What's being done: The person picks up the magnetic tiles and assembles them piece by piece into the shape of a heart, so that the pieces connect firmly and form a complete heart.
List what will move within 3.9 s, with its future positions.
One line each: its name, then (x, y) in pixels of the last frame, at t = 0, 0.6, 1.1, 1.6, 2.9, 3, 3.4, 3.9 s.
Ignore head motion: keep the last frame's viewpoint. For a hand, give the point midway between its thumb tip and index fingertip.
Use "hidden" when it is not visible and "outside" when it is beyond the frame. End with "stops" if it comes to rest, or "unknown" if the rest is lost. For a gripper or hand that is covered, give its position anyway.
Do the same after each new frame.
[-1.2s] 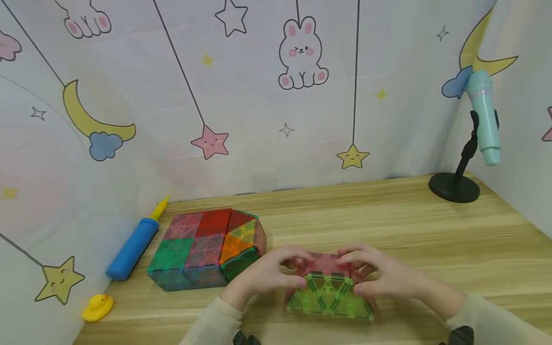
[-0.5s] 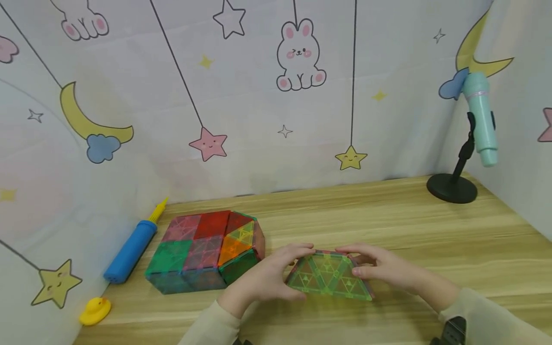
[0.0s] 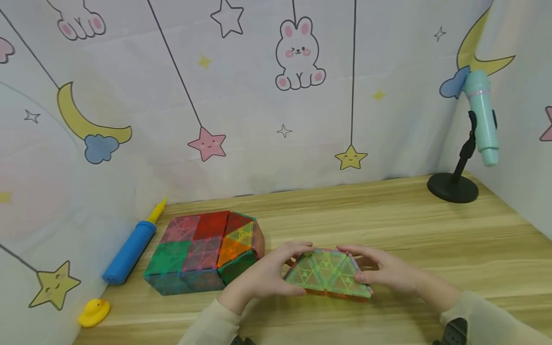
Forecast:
green trapezoid magnetic tile block: (329, 274) (328, 281) (323, 285) (322, 285) (312, 295) (309, 297) (301, 298) (298, 298)
large multicolored magnetic tile block: (204, 249) (204, 249) (204, 249) (205, 249) (247, 250) (247, 249) (247, 253) (249, 260)
left hand: (306, 267) (300, 260) (253, 257) (174, 255) (205, 233) (206, 233) (212, 241) (212, 251)
right hand: (340, 258) (342, 261) (332, 262) (330, 267) (322, 281) (320, 284) (313, 287) (310, 286)

